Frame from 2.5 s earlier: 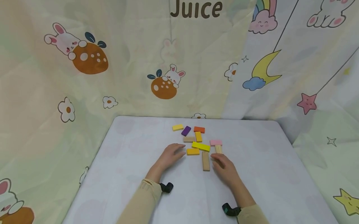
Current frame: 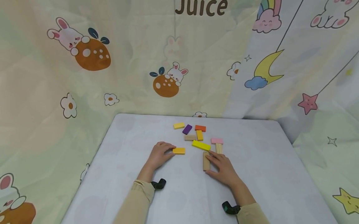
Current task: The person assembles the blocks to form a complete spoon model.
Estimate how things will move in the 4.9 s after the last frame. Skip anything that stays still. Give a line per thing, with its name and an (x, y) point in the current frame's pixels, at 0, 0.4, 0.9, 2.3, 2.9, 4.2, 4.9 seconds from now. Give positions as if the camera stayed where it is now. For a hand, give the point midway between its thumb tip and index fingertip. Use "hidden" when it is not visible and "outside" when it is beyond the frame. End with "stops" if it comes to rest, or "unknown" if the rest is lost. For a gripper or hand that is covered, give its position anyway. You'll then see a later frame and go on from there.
long brown wooden block: (206, 161) (206, 161) (197, 161) (180, 162) stops
left hand: (176, 151) (176, 151) (176, 151) (179, 153) (180, 156) (180, 158) (180, 155)
right hand: (207, 165) (207, 165) (197, 164) (180, 165) (204, 153) (219, 153) (220, 153)

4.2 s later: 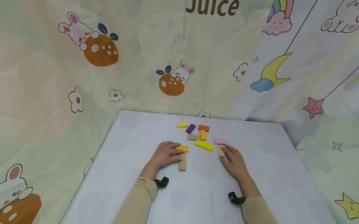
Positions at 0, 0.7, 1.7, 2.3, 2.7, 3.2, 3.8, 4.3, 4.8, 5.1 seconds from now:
pale striped wooden block: (222, 151) (222, 151) (222, 151) (213, 151) (199, 161) (184, 177) stops
right hand: (223, 154) (223, 153) (224, 153) (215, 154) (200, 163) (185, 180) stops

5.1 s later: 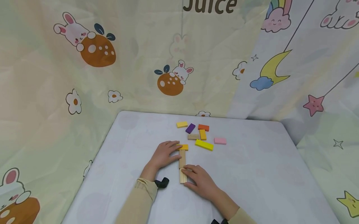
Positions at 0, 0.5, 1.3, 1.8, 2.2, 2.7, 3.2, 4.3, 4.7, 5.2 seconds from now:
pink block: (220, 141) (220, 141) (220, 141) (220, 141) (219, 143) (217, 142) (217, 143) (215, 147) (199, 167) (187, 185)
right hand: (183, 178) (184, 177) (224, 143) (228, 140) (227, 143) (223, 143) (219, 144) (217, 148) (200, 168) (188, 187)

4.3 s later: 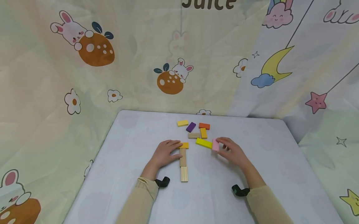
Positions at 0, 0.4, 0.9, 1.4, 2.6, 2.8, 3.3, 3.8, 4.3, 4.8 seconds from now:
pink block: (215, 146) (199, 166) (188, 185) (186, 189) stops
right hand: (218, 147) (201, 168) (189, 186) (188, 191) (183, 192) (183, 192) (183, 192) (183, 192) (194, 168) (212, 143)

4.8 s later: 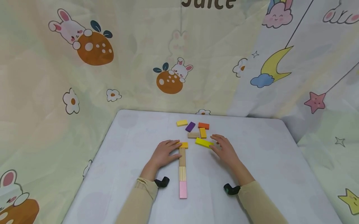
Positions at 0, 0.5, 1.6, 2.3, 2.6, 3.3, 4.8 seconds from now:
long bright yellow block: (204, 143) (205, 143) (205, 143) (194, 141) (187, 138) (184, 138) (183, 140)
right hand: (211, 143) (212, 143) (211, 146) (200, 142) (194, 140) (189, 138) (189, 139)

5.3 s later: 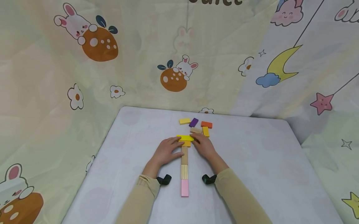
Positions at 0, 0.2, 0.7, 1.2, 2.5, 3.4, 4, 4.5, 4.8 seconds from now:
short orange-yellow block: (206, 131) (206, 131) (206, 131) (206, 132) (207, 135) (183, 129) (179, 131) stops
right hand: (192, 138) (192, 138) (208, 134) (209, 135) (208, 134) (184, 130) (179, 130) stops

